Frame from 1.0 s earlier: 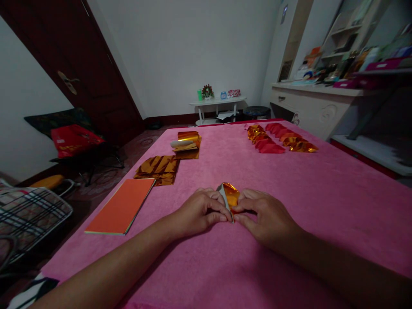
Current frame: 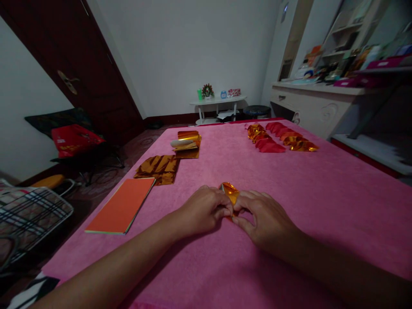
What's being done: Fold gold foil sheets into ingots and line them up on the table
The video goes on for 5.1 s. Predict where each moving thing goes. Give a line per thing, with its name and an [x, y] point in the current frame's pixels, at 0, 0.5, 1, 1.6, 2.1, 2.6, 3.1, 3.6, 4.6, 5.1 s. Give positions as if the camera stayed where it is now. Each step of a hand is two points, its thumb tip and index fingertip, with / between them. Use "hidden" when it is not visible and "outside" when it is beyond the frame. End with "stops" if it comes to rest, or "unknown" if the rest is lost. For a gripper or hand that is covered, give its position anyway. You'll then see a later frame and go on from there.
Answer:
left hand: [227, 213]/[230, 217] [224, 211]/[228, 207] [224, 211]/[225, 208] [229, 210]/[239, 208] [227, 210]/[237, 209] [225, 210]/[227, 206] [208, 189]/[213, 189] [210, 204]/[219, 201] [220, 214]/[220, 212] [220, 213]/[225, 207]
right hand: [236, 217]/[236, 215] [236, 216]/[235, 215] [238, 218]/[235, 211] [240, 218]/[238, 212] [245, 220]/[229, 222] [239, 223]/[228, 225] [231, 219]/[231, 226] unknown

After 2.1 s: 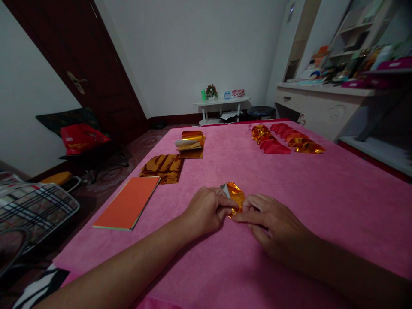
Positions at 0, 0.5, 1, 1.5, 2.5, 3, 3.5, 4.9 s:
gold foil ingot: [234, 199] [233, 198] [229, 198] [233, 200] [233, 201] [233, 199] [232, 195] [223, 170]
left hand: [232, 210]/[242, 209] [230, 210]/[232, 206] [213, 189]/[219, 189] [216, 203]/[224, 200] [225, 213]/[225, 212] [225, 213]/[230, 207] [228, 205]/[228, 205] [224, 172]/[227, 182]
right hand: [250, 221]/[234, 222] [244, 224]/[233, 225] [236, 219]/[236, 226] unknown

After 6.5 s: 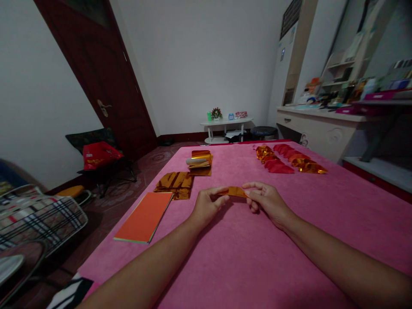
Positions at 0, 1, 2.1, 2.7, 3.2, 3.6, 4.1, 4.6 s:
gold foil ingot: [234, 192] [235, 198] [233, 184] stops
left hand: [232, 197]/[230, 188] [228, 194]/[225, 195] [228, 178]/[224, 186] [224, 175]/[225, 189] [224, 175]/[229, 188] [227, 177]/[230, 189] [227, 177]/[229, 190] [223, 174]/[225, 190]
right hand: [246, 191]/[244, 188] [245, 195]/[244, 199] [240, 177]/[243, 183] [239, 179]/[240, 184] [241, 178]/[241, 185] stops

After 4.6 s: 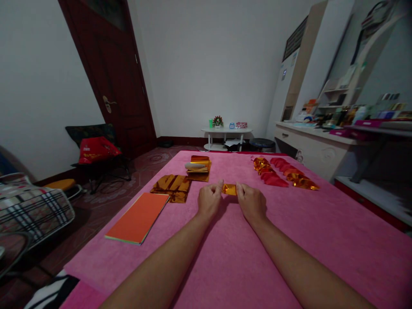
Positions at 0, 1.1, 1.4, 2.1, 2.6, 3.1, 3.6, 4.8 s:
gold foil ingot: [229, 190] [229, 189] [276, 180] [317, 190] [308, 189] stops
gold foil sheet with white back: [197, 166] [197, 166] [197, 166] [197, 166] [197, 166] [197, 166] [198, 164] [226, 178]
left hand: [221, 182]/[221, 197] [220, 182]/[222, 196] [221, 183]/[225, 200] [226, 185]/[225, 201] [232, 194]/[228, 205] [233, 196]/[229, 204] [180, 152]/[188, 160] [234, 189]/[228, 172]
right hand: [239, 185]/[239, 193] [240, 185]/[239, 193] [285, 178]/[281, 178] [328, 193]/[330, 184] [256, 175]/[255, 171] unknown

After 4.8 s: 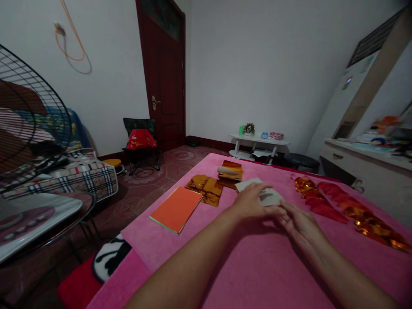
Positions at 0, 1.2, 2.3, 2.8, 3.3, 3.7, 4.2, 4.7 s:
gold foil sheet with white back: [261, 192] [259, 210] [260, 209] [260, 207] [260, 208] [260, 210] [261, 216] [261, 218]
right hand: [278, 202]/[280, 201] [274, 213]/[272, 216] [277, 208]/[275, 206] [282, 207]/[281, 214] [286, 205]/[281, 208] [285, 207]/[280, 207] [280, 210]/[276, 206] [280, 211]/[278, 211]

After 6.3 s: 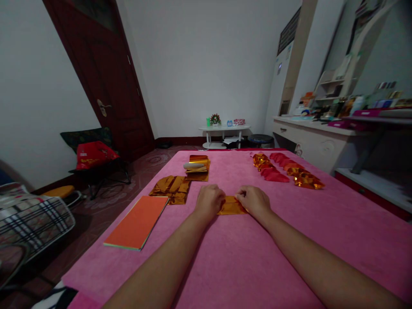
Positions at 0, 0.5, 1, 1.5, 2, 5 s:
gold foil sheet with white back: [232, 205] [233, 206] [237, 204] [233, 206] [223, 204] [232, 205]
left hand: [224, 197]/[224, 198] [226, 201]/[227, 199] [224, 199]/[224, 197] [226, 201]/[226, 199] [263, 203]/[249, 188] [228, 204]/[225, 191]
right hand: [239, 196]/[238, 197] [239, 195]/[239, 196] [206, 208]/[218, 186] [229, 219]/[236, 196] [236, 220]/[228, 198] [228, 194]/[226, 190]

